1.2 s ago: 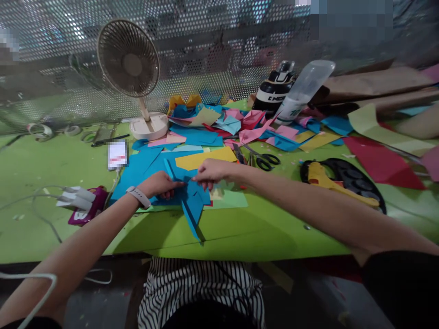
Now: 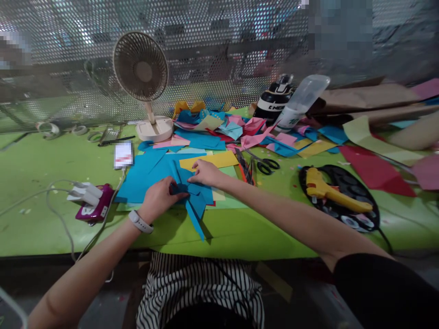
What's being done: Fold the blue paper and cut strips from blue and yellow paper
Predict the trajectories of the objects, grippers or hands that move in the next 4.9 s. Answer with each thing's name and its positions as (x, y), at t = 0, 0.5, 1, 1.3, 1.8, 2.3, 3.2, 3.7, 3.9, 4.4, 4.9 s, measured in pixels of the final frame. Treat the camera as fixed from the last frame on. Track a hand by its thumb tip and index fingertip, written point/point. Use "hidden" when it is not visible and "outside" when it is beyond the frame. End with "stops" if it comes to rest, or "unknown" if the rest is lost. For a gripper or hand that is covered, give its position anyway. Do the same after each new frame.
folded blue origami paper: (191, 195) (189, 195) (190, 196) (188, 194) (187, 180) (186, 188) (194, 187) (191, 181) (189, 180) stops
left hand: (187, 195)/(176, 188) (187, 195)/(176, 189) (188, 196)/(177, 188) (187, 192)/(174, 172) (187, 183)/(182, 188) (184, 183)/(184, 178) (191, 214)/(197, 183) (192, 216)/(198, 184) (192, 217)/(198, 184) (193, 213)/(191, 191) (196, 216)/(191, 192)
right hand: (188, 181)/(192, 170) (186, 182)/(190, 172) (186, 180)/(189, 168) (189, 171)/(191, 165) (216, 160)/(212, 154) (221, 193)/(207, 191) (212, 204)/(200, 204) (198, 186)/(206, 190) (194, 182)/(201, 184) (194, 182)/(201, 186) (197, 183)/(202, 189)

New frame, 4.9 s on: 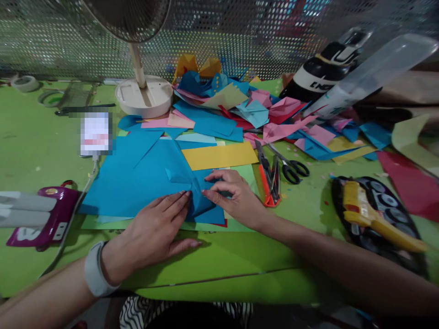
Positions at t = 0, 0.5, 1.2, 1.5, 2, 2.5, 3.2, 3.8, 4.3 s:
right hand: (203, 193)/(209, 200) (201, 199)/(211, 207) (200, 201)/(213, 205) (204, 196)/(212, 202) (203, 198)/(212, 204) (207, 202)/(213, 208) (205, 198)/(212, 204) stops

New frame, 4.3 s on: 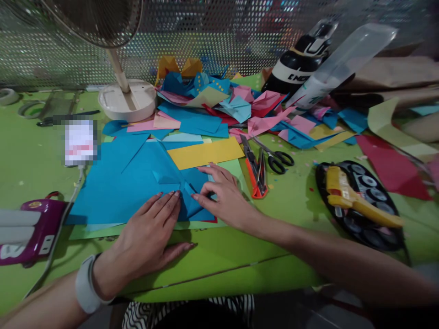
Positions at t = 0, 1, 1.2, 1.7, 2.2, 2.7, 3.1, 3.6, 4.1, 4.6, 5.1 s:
folded blue origami paper: (179, 185) (179, 185) (180, 185) (179, 185) (179, 185) (179, 185) (181, 185) (181, 186) (183, 187) (184, 194) (179, 198)
left hand: (191, 246)/(184, 203) (193, 253)/(194, 207) (193, 254)/(194, 208) (195, 256)/(194, 208) (195, 256)/(193, 209) (196, 255)/(194, 210) (202, 262)/(198, 214) (203, 264)/(200, 216) (203, 260)/(200, 218) (196, 270)/(193, 225) (191, 274)/(190, 228)
right hand: (193, 196)/(204, 203) (191, 197)/(202, 201) (191, 197)/(201, 201) (192, 196)/(200, 199) (191, 199)/(199, 196) (192, 198)/(198, 196) (191, 198)/(198, 195) (190, 198)/(195, 192) (191, 198)/(194, 193) (192, 198)/(195, 192) (191, 213)/(192, 193)

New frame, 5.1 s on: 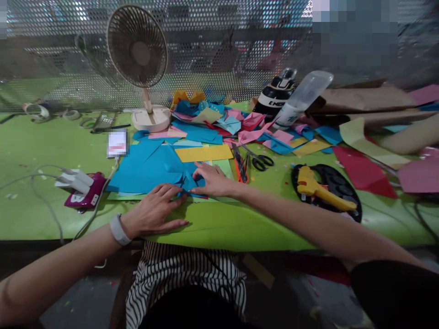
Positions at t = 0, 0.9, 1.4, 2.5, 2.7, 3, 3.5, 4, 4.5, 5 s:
folded blue origami paper: (182, 179) (181, 176) (168, 175) (176, 178) (177, 177) (177, 178) (175, 176) (176, 174) stops
left hand: (186, 225)/(189, 199) (180, 214)/(183, 189) (165, 182)/(163, 172) (170, 159)/(164, 147) (169, 167)/(165, 157) (179, 190)/(179, 182) (175, 191)/(174, 182) (177, 177)/(174, 180) (178, 181)/(174, 180) (179, 191)/(181, 185)
right hand: (191, 193)/(193, 181) (191, 184)/(195, 184) (177, 178)/(174, 180) (188, 201)/(177, 197) (188, 201)/(179, 198) (188, 198)/(183, 199) (179, 189)/(183, 191) (180, 187)/(185, 189) (194, 179)/(190, 180) (190, 200)/(182, 192)

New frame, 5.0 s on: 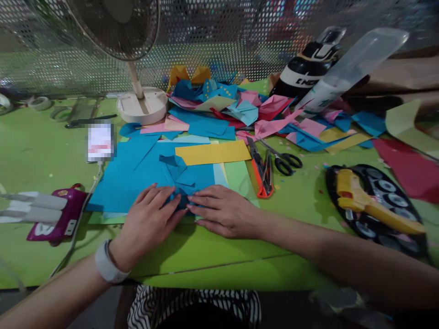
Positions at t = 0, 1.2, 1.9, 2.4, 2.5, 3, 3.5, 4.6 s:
left hand: (183, 211)/(184, 200) (189, 225)/(182, 200) (191, 227)/(182, 201) (193, 228)/(183, 200) (193, 228)/(184, 200) (192, 230)/(185, 200) (192, 230)/(185, 200) (197, 236)/(183, 200)

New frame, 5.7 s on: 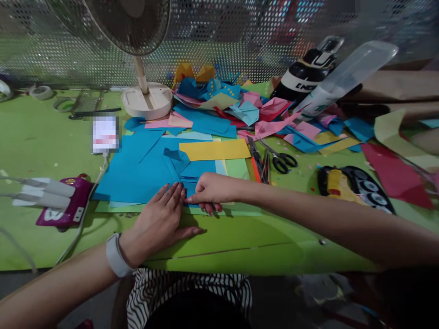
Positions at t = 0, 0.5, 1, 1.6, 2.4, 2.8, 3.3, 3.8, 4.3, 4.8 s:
folded blue origami paper: (182, 178) (182, 178) (183, 181) (185, 181) (186, 183) (187, 185) (186, 185) (178, 180) (206, 164) (219, 157)
left hand: (201, 233)/(186, 191) (201, 233)/(186, 191) (200, 233)/(188, 191) (198, 201)/(178, 213) (201, 208)/(178, 215) (197, 210)/(175, 216) (188, 212)/(168, 217) (169, 157)/(162, 153) (198, 162)/(208, 153) (202, 162)/(200, 150)
right hand: (179, 206)/(203, 210) (181, 207)/(205, 211) (196, 200)/(216, 205) (191, 202)/(209, 208) (187, 206)/(210, 208) (187, 207)/(209, 207) (187, 206)/(208, 206) (190, 209)/(212, 208) (211, 166)/(214, 150) (242, 143)/(238, 150)

